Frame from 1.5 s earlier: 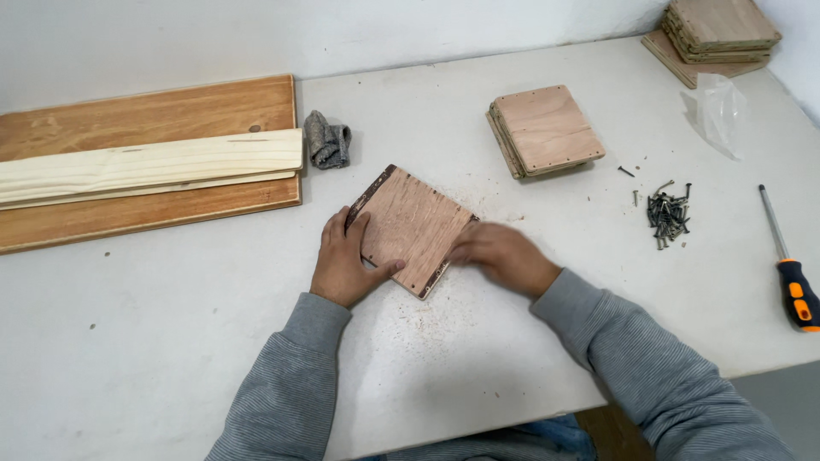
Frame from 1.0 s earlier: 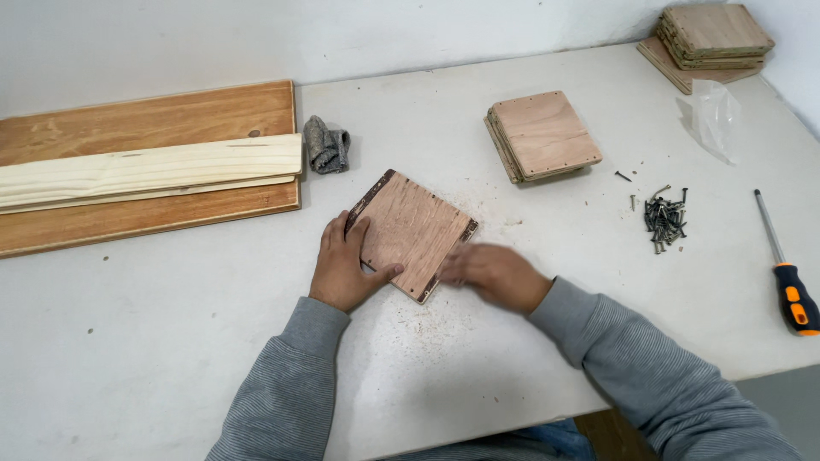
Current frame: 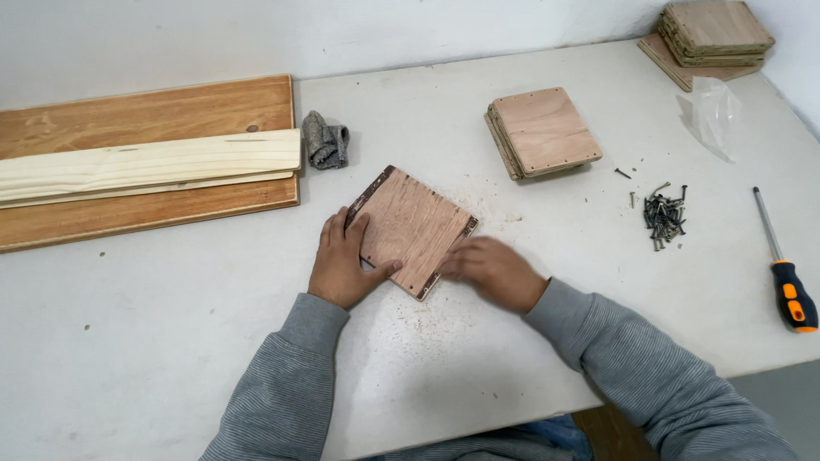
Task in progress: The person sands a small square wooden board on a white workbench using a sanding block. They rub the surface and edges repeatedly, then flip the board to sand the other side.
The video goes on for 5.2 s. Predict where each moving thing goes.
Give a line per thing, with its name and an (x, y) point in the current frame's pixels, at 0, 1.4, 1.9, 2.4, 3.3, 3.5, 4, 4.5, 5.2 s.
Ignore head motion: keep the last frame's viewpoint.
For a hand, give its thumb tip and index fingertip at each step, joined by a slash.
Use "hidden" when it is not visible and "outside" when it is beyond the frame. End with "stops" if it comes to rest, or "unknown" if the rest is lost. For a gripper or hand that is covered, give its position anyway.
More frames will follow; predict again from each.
right hand: (451, 278)/(439, 273) (465, 254)/(443, 257) (448, 278)/(429, 283) (476, 239)/(457, 238) (445, 295)/(424, 297) (467, 245)/(451, 245) (435, 308)/(419, 311) (469, 248)/(452, 245) (469, 242)/(457, 239)

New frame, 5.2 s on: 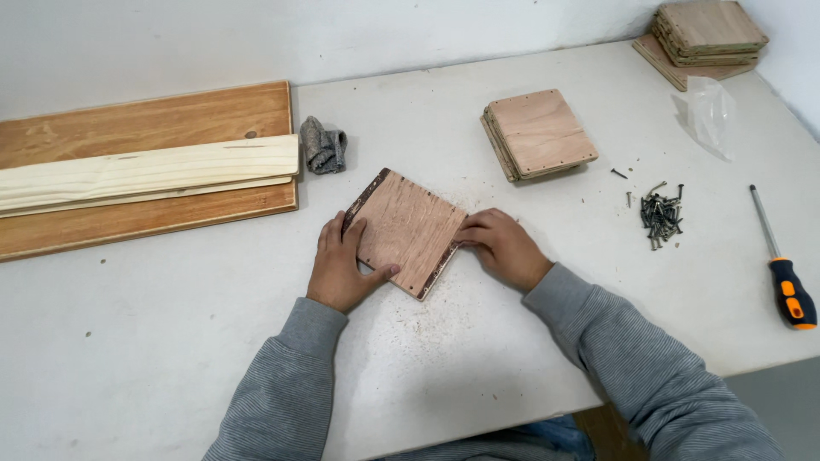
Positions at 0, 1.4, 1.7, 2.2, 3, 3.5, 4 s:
right hand: (466, 241)/(454, 239) (463, 246)/(449, 244) (473, 235)/(456, 231) (437, 295)/(425, 296) (449, 275)/(435, 275) (456, 258)/(443, 256) (431, 302)/(416, 304)

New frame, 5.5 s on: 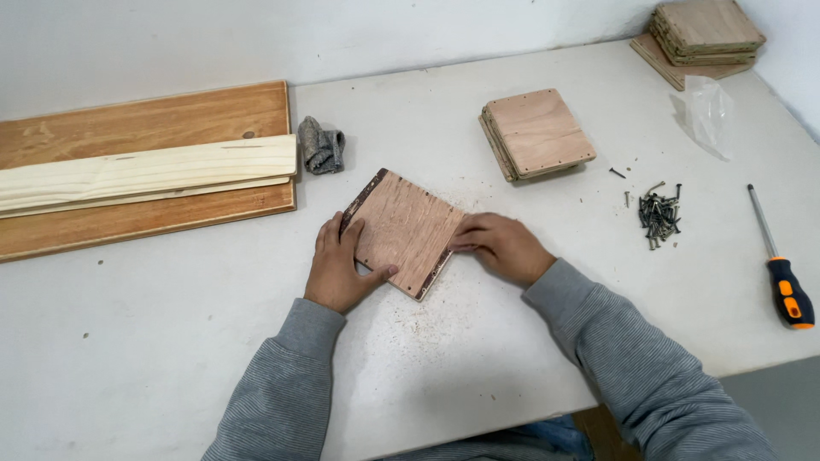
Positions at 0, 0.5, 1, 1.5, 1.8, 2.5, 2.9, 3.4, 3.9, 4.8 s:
square plywood board with dark edges: (404, 234) (404, 233) (405, 234) (416, 244) (419, 249) (420, 257) stops
folded maroon sandpaper with brown backing: (463, 247) (457, 252) (452, 257) (447, 261) (462, 244) (442, 229) (416, 223) (378, 256) (378, 235) (370, 254)
left hand: (397, 266)/(360, 222) (397, 266)/(360, 221) (396, 267)/(359, 220) (412, 278)/(358, 212) (418, 286)/(367, 219) (421, 295)/(372, 227) (422, 295)/(368, 227) (420, 296)/(353, 224) (405, 292)/(338, 215) (405, 298)/(340, 220)
right hand: (466, 246)/(451, 242) (445, 279)/(433, 279) (446, 267)/(437, 264) (448, 264)/(435, 253) (465, 247)/(452, 238) (453, 232)/(435, 221) (421, 226)/(403, 217) (381, 253)/(360, 254) (390, 233)/(366, 228) (381, 249)/(356, 250)

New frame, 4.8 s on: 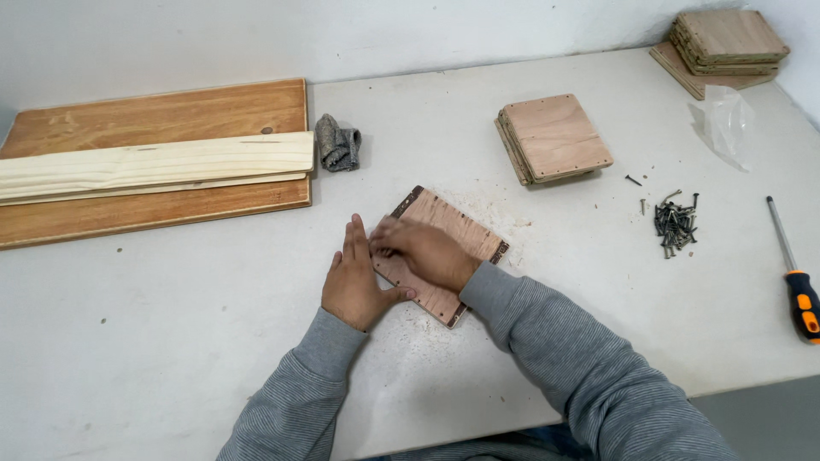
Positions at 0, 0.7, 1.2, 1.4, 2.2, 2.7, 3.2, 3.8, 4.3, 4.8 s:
folded maroon sandpaper with brown backing: (384, 251) (448, 303) (481, 229) (480, 178) (460, 147) (460, 147) (451, 140) (414, 205) (405, 215) (407, 215)
left hand: (419, 295)/(357, 216) (416, 293)/(362, 219) (419, 290)/(368, 219) (420, 288)/(371, 222) (419, 286)/(374, 222) (418, 289)/(375, 226) (418, 288)/(380, 226) (413, 209)/(396, 191) (410, 223)/(365, 201) (393, 211)/(410, 217)
right hand: (395, 246)/(370, 246) (462, 297)/(435, 301) (500, 229)/(475, 221) (499, 186)/(480, 176) (489, 178)/(481, 166) (474, 157)/(488, 153) (464, 155)/(465, 153) (435, 217)/(437, 214) (424, 240)/(431, 239) (426, 231)/(409, 215)

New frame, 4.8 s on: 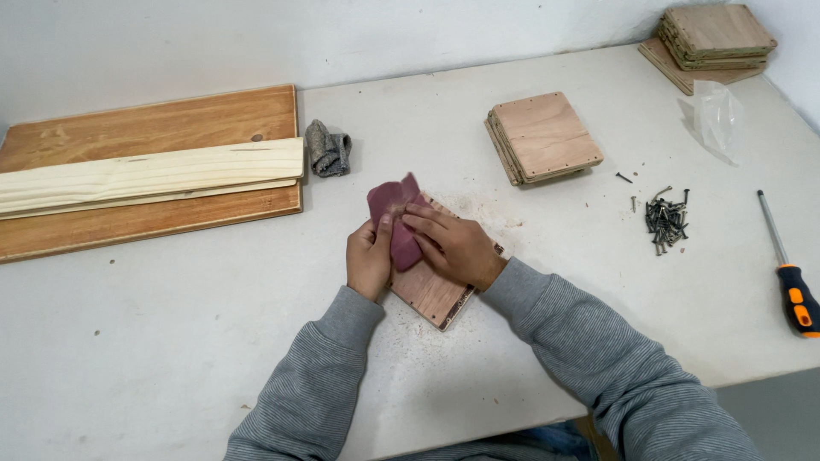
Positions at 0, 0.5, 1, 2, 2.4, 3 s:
folded maroon sandpaper with brown backing: (397, 219) (404, 224) (427, 218) (437, 133) stops
left hand: (384, 215)/(402, 221) (419, 236)/(361, 191) (436, 242)/(425, 211) (446, 284)/(402, 221) (442, 332)/(408, 245) (446, 308)/(432, 250)
right hand: (416, 235)/(399, 219) (423, 224)/(415, 208) (441, 197)/(426, 197) (467, 231)/(474, 218) (488, 265)/(502, 248) (496, 234)/(494, 228)

